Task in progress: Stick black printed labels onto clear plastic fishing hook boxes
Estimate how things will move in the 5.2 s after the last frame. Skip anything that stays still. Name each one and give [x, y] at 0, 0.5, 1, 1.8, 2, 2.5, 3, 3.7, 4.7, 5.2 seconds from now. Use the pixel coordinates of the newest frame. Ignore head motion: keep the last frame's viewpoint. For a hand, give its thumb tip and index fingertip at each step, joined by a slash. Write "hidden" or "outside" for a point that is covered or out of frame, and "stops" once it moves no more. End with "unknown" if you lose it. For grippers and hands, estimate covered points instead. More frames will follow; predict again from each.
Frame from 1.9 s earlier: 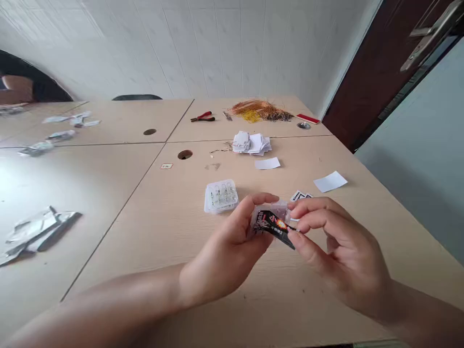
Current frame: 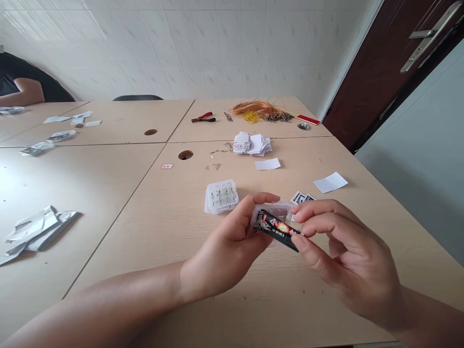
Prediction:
clear plastic fishing hook box: [273, 217] [273, 232] [274, 233] [270, 216] [269, 216] [268, 220] [276, 224] [277, 231] [276, 233] [277, 226]
black printed label: [277, 228] [279, 230] [278, 229] [278, 228] [279, 229] [280, 221] [291, 229] stops
left hand: [274, 230]/[277, 204] [279, 240]/[279, 209] [283, 237]/[282, 210] [274, 225]/[275, 205] [273, 227]/[276, 204] [277, 234]/[275, 199] [277, 261]/[290, 201] [273, 208]/[294, 206] [268, 207]/[290, 209] [287, 240]/[292, 210]
right hand: [296, 236]/[303, 245] [299, 225]/[305, 235] [298, 227]/[305, 239] [289, 227]/[301, 246] [296, 226]/[307, 246] [283, 224]/[297, 219] [276, 224]/[282, 237] [277, 231]/[280, 238] [280, 230]/[290, 241] [275, 233]/[288, 241]

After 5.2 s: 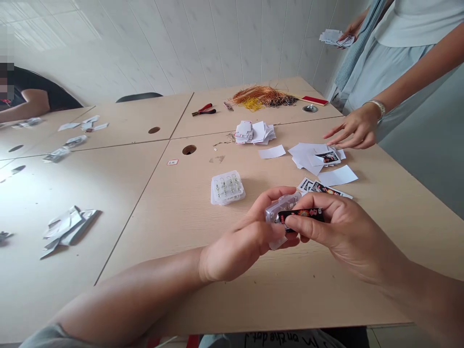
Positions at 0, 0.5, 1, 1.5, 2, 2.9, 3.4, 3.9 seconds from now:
black printed label: [299, 217] [297, 216] [295, 217] [292, 219] [293, 219] [293, 219] [290, 220] [290, 213]
left hand: [293, 226]/[297, 196] [290, 218]/[299, 196] [284, 212]/[298, 195] [267, 190]/[298, 195] [273, 197]/[301, 195] [284, 210]/[299, 197] [266, 188]/[299, 196] [296, 238]/[286, 186]
right hand: [280, 219]/[294, 227] [280, 217]/[289, 228] [279, 217]/[285, 228] [280, 214]/[284, 224] [283, 215]/[286, 226] [279, 213]/[276, 226] [281, 212]/[276, 220] [287, 208]/[281, 220]

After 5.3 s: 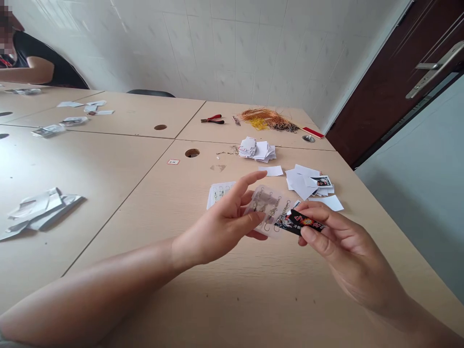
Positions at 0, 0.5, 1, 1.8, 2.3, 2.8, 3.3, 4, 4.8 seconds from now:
clear plastic fishing hook box: [268, 210] [266, 223] [265, 225] [287, 198] [285, 193] [283, 178] [286, 181] [288, 183] [287, 186]
black printed label: [299, 222] [299, 226] [283, 224] [304, 222] [293, 202] [285, 200] [288, 203] [284, 203] [283, 204]
left hand: [266, 211]/[268, 177] [266, 219]/[274, 208] [272, 219]/[268, 226] [280, 194]/[285, 175] [287, 191]/[296, 174] [283, 180]/[288, 168] [283, 184]/[288, 173] [281, 180]/[286, 177] [278, 184]/[289, 179]
right hand: [303, 223]/[297, 217] [291, 227]/[285, 225] [279, 231]/[271, 216] [314, 194]/[300, 208] [292, 185]/[285, 201] [281, 190]/[275, 171] [288, 188]/[309, 198] [294, 192]/[279, 194] [296, 190]/[278, 190]

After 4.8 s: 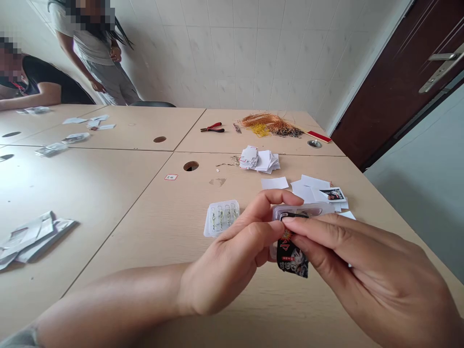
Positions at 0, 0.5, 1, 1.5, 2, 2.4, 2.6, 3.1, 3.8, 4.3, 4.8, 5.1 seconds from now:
clear plastic fishing hook box: [296, 220] [296, 220] [293, 224] [294, 225] [294, 223] [293, 221] [293, 221] [289, 225] [287, 226] [274, 208] [272, 222] [270, 222]
black printed label: [292, 247] [292, 248] [292, 245] [292, 244] [293, 242] [292, 246] [292, 246] [286, 236] [278, 227] [263, 208] [265, 222] [261, 219]
left hand: [284, 221]/[298, 209] [281, 218]/[301, 212] [279, 213]/[299, 211] [280, 212]/[298, 210] [279, 213]/[299, 212] [282, 218]/[305, 219] [285, 218]/[309, 222] [282, 205]/[294, 211] [272, 199]/[281, 202] [261, 182]/[273, 178] [273, 186]/[291, 184] [270, 181]/[287, 180]
right hand: [307, 231]/[285, 228] [305, 234]/[279, 223] [306, 225]/[299, 225] [304, 226]/[305, 229] [300, 226]/[302, 236] [302, 227]/[293, 228] [304, 230]/[294, 229] [294, 227]/[292, 217] [290, 231]/[287, 220] [299, 228]/[285, 209] [279, 241]/[267, 226] [280, 244]/[263, 232]

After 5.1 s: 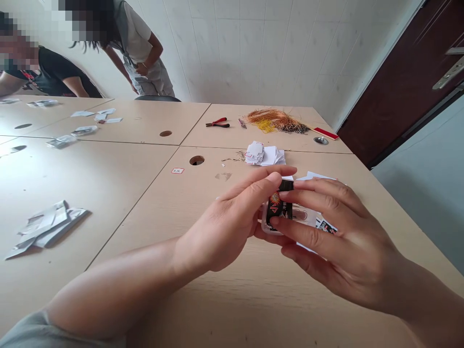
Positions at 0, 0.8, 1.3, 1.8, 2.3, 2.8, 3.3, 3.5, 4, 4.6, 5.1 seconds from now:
clear plastic fishing hook box: [288, 209] [285, 203] [282, 196] [297, 208] [245, 174] [211, 179] [180, 183] stops
black printed label: [280, 205] [275, 201] [272, 195] [284, 205] [239, 171] [210, 175] [181, 178] stops
clear plastic fishing hook box: [232, 211] [232, 211] [232, 211] [232, 211] [232, 211] [232, 211] [232, 211] [232, 211] [229, 199] stops
left hand: [283, 172]/[298, 173] [282, 170]/[297, 169] [286, 182]/[292, 162] [290, 229]/[305, 174] [257, 165]/[252, 163] [216, 184]/[217, 169] [217, 217]/[220, 176] [235, 230]/[238, 189] [233, 209]/[231, 179] stops
right hand: [290, 235]/[274, 222] [291, 250]/[283, 222] [300, 251]/[285, 231] [305, 237]/[294, 215] [328, 194]/[322, 186] [310, 204]/[305, 189] [299, 240]/[289, 231] [299, 247]/[289, 244] [289, 225]/[286, 214] [322, 195]/[323, 187] [321, 194]/[323, 185]

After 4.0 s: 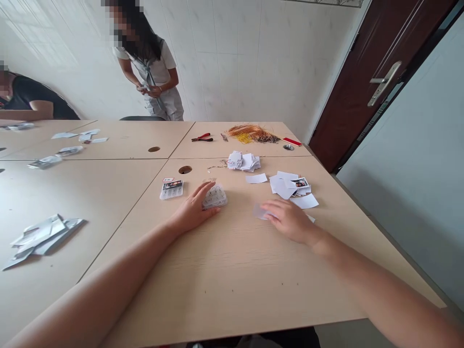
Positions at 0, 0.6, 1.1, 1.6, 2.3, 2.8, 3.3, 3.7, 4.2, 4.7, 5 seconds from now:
clear plastic fishing hook box: [215, 197] [216, 197] [216, 197] [215, 198] [216, 198] [215, 196] [266, 195] [240, 192] [241, 199] [236, 197] [236, 198]
black label on white backing paper: [300, 183] [300, 189] [298, 186] [293, 182] [294, 183] [294, 183] [281, 159] [258, 172] [262, 178] stops
left hand: [218, 206]/[216, 182] [219, 207]/[218, 182] [219, 207]/[216, 183] [220, 208]/[215, 180] [222, 207]/[216, 180] [218, 199]/[216, 181] [259, 213]/[262, 164] [246, 159]/[251, 180] [253, 186]/[256, 190] [254, 178]/[247, 187] [256, 182]/[253, 189]
right hand: [264, 213]/[262, 205] [290, 189]/[290, 183] [289, 188]/[290, 181] [294, 181]/[296, 174] [296, 180]/[297, 174] [295, 177]/[295, 172] [282, 161]/[274, 164] [277, 181]/[266, 178] [280, 178]/[266, 171] [278, 186]/[274, 172] [277, 186]/[274, 172]

